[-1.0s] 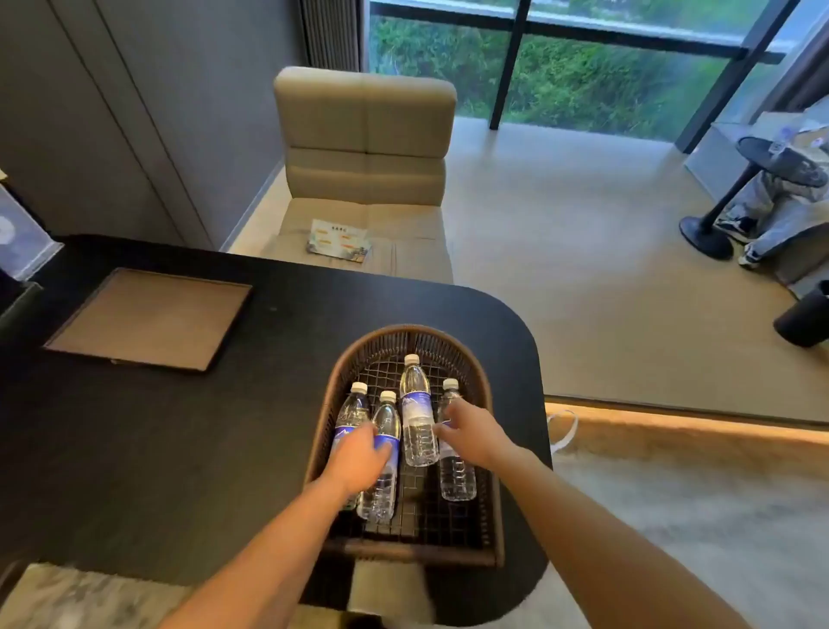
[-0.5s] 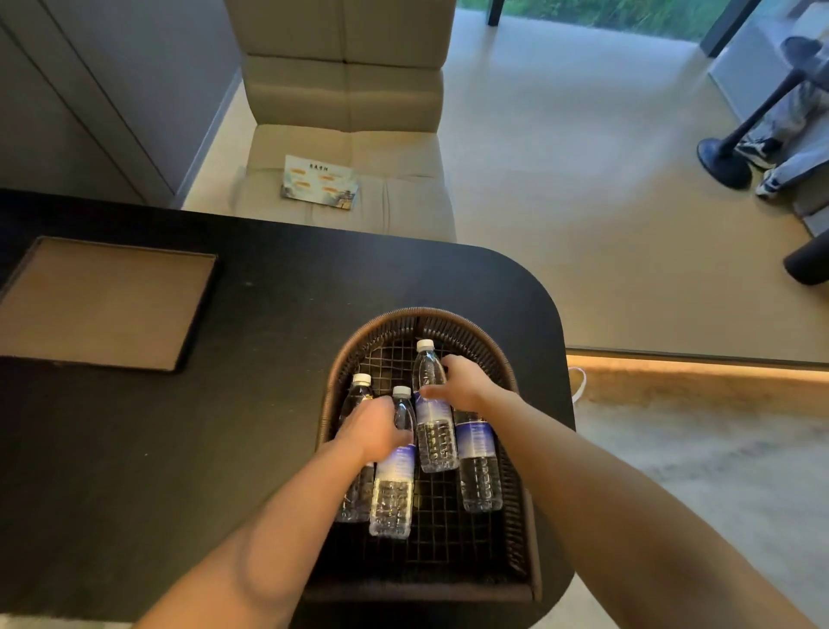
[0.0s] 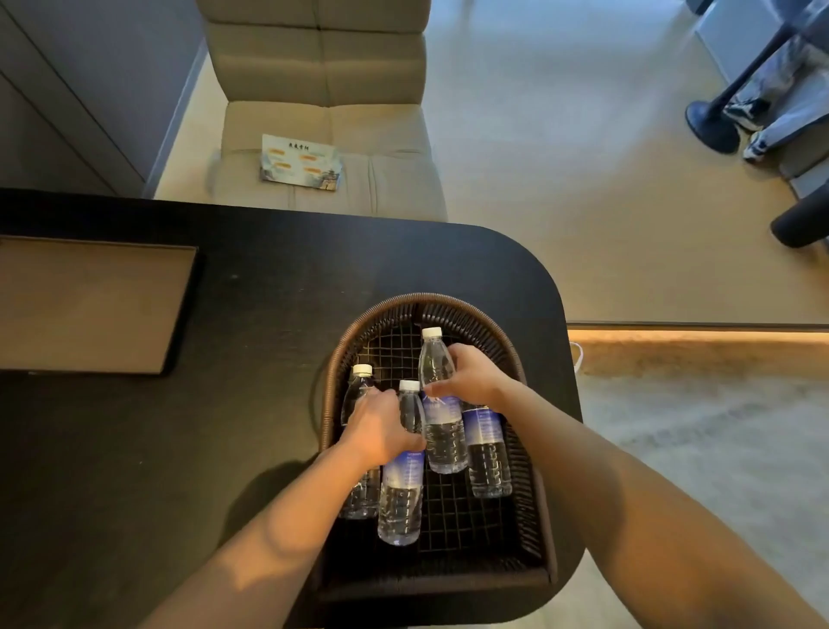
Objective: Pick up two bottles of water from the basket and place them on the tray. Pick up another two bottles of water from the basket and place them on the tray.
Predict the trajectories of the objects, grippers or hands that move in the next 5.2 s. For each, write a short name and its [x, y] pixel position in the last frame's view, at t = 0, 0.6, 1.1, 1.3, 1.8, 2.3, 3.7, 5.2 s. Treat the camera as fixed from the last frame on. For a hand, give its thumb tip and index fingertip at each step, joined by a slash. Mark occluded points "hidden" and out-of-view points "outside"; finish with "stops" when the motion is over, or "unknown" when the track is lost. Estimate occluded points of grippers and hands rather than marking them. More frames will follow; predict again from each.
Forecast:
clear water bottle with blue label: [404, 464] [389, 494] [199, 517] [83, 487] outside outside outside outside
clear water bottle with blue label: [440, 403] [452, 468] [307, 503] [192, 471] [49, 332] [23, 253] [29, 229] [29, 229]
clear water bottle with blue label: [360, 441] [360, 441] [360, 441] [360, 441] [360, 441] [360, 441] [360, 441] [385, 443]
clear water bottle with blue label: [484, 434] [484, 434] [484, 434] [484, 434] [484, 434] [484, 434] [484, 434] [463, 425]
left hand: [427, 443]/[402, 416] [410, 503]/[390, 445] [216, 541]/[175, 463] [92, 507]/[42, 431] outside outside outside [403, 424]/[361, 386]
right hand: [427, 393]/[439, 367] [437, 478]/[461, 424] [275, 537]/[303, 466] [149, 505]/[163, 435] outside/[8, 297] outside [94, 355]/[128, 315] [449, 421]/[479, 413]

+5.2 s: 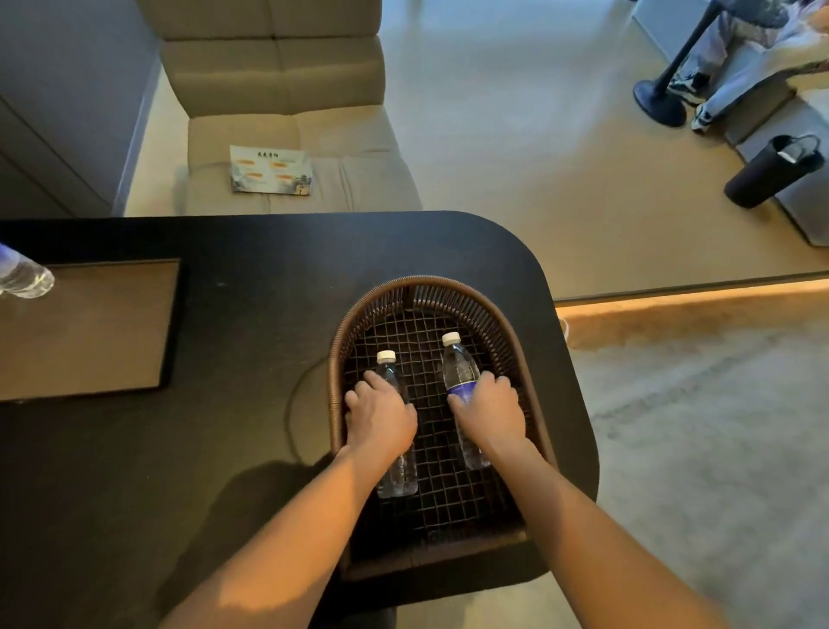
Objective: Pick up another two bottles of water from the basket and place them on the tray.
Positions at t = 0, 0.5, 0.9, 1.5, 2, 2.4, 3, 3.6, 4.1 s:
clear water bottle with blue label: [392, 425] [412, 426] [416, 442] [346, 457] [75, 453] outside outside outside outside
clear water bottle with blue label: [465, 399] [450, 406] [463, 424] [418, 436] [198, 417] [45, 357] outside outside outside
left hand: [408, 403]/[362, 373] [427, 400]/[416, 397] [434, 435]/[416, 402] [351, 507]/[315, 431] [44, 493]/outside outside outside outside outside
right hand: [452, 395]/[480, 384] [435, 395]/[450, 384] [453, 436]/[460, 398] [381, 489]/[404, 427] [122, 476]/[132, 409] outside outside outside outside

